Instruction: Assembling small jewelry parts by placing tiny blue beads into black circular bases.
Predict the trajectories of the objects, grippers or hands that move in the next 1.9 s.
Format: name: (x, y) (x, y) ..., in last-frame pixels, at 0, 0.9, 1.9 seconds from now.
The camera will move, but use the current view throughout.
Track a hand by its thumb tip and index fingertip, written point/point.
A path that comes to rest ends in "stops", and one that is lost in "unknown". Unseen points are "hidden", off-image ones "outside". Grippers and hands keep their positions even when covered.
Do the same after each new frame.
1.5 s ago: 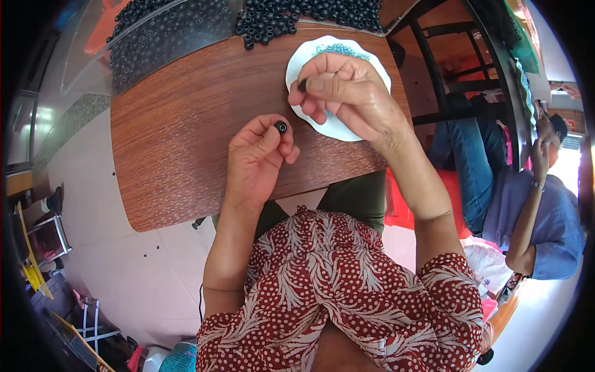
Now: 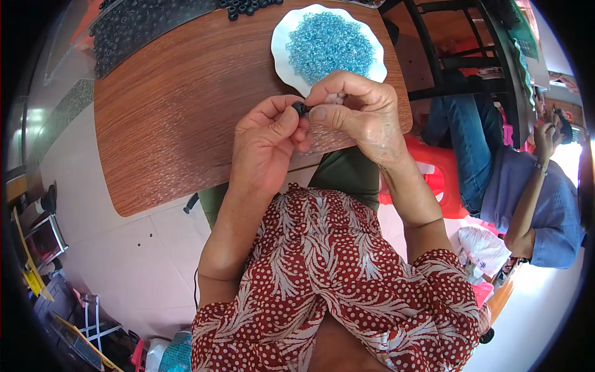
black circular base: (298, 109) (318, 109) (331, 136)
small black ring piece: (307, 109) (325, 110) hidden
left hand: (289, 106)/(299, 100) (311, 109)/(315, 103) (325, 134)/(329, 126)
right hand: (314, 117)/(312, 101) (330, 112)/(325, 95) (338, 146)/(323, 122)

